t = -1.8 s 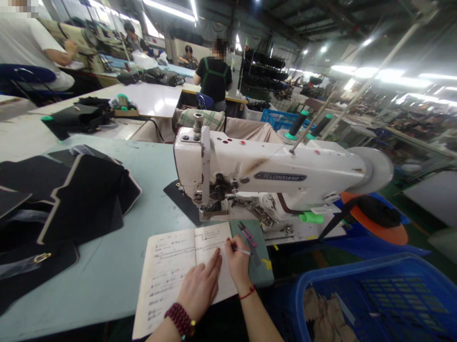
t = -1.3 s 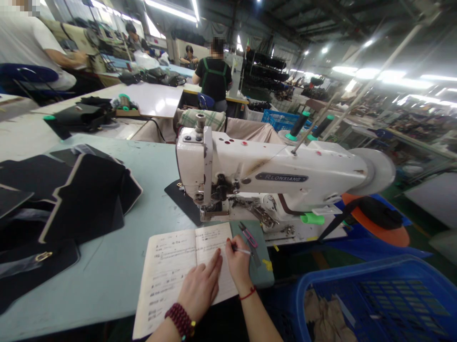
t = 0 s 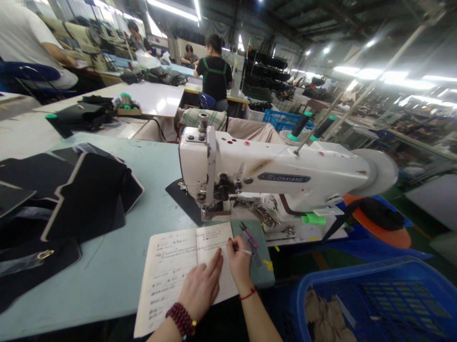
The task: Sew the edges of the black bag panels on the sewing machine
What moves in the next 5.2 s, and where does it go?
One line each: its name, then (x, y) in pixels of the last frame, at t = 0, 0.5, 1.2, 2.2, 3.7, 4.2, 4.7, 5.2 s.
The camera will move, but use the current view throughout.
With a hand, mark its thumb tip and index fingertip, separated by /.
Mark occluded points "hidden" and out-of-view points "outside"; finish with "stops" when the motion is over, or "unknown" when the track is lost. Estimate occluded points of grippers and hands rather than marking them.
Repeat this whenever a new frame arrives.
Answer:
white pen with black tip: (243, 251) (242, 250) (243, 250) (245, 248) (241, 264) (233, 270) (240, 265) (237, 266)
left hand: (210, 279)/(222, 257) (210, 280)/(222, 257) (210, 279)/(222, 257) (211, 278)/(222, 258) (205, 264)/(213, 254) stops
right hand: (230, 240)/(232, 250) (230, 240)/(232, 250) (232, 240)/(233, 250) (238, 238)/(237, 232) (232, 251)/(229, 252) (225, 258)/(223, 259) (233, 254)/(231, 254) (228, 255)/(226, 257)

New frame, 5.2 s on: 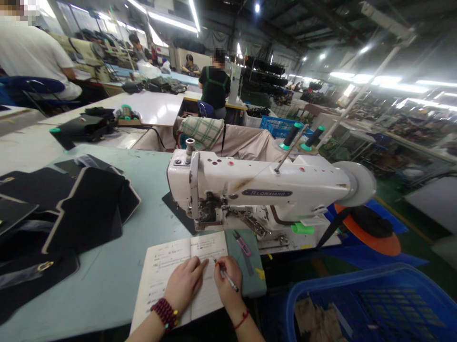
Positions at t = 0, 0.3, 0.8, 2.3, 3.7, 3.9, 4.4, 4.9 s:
white pen with black tip: (227, 276) (227, 276) (228, 276) (229, 266) stops

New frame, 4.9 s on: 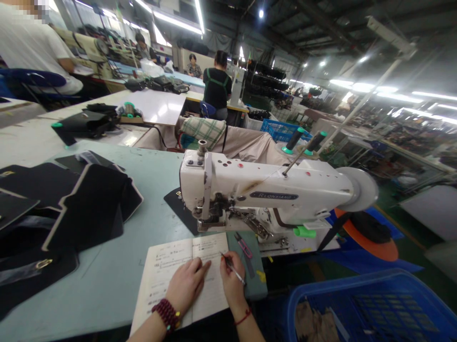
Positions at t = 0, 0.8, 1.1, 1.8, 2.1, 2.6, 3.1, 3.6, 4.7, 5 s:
right hand: (225, 259)/(223, 259) (223, 261)/(222, 266) (223, 260)/(222, 265) (222, 260)/(222, 265) (218, 263)/(218, 268) (219, 262)/(217, 267) (219, 262)/(218, 266) stops

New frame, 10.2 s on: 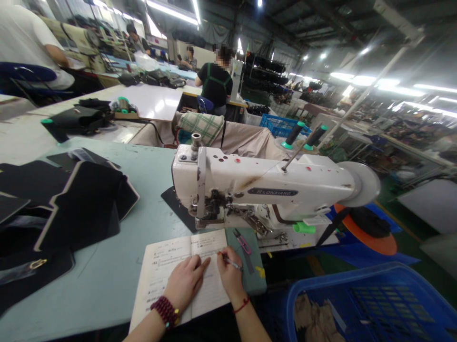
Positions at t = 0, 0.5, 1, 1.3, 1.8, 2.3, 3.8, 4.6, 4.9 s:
white pen with black tip: (231, 261) (230, 262) (231, 262) (231, 262) (231, 262) (231, 262) (214, 281) (202, 309) (213, 271)
left hand: (200, 272)/(209, 259) (199, 273)/(210, 260) (200, 272)/(210, 259) (200, 272)/(210, 260) (199, 273)/(209, 260) (200, 272)/(210, 259) (184, 287)/(191, 253) (176, 323)/(190, 290) (176, 255)/(180, 242)
right hand: (221, 254)/(220, 258) (221, 254)/(220, 259) (222, 254)/(220, 258) (222, 254)/(221, 259) (222, 254)/(221, 259) (222, 254)/(221, 259) (205, 277)/(207, 284) (184, 312)/(185, 317) (221, 285)/(214, 272)

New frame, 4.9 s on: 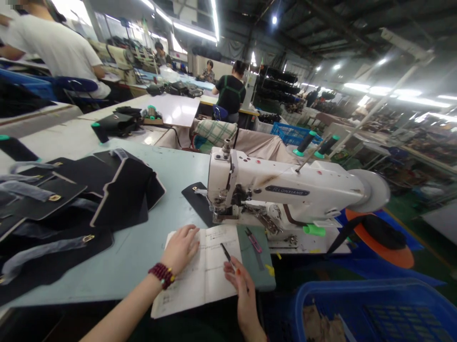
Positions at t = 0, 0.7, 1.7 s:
white pen with black tip: (229, 259) (212, 259) (189, 233)
paper notebook: (200, 270) (194, 280) (172, 263)
left hand: (198, 243)/(200, 233) (199, 239)/(196, 245) (164, 247)/(159, 255)
right hand: (237, 271)/(230, 261) (219, 267)/(219, 267) (183, 251)/(189, 252)

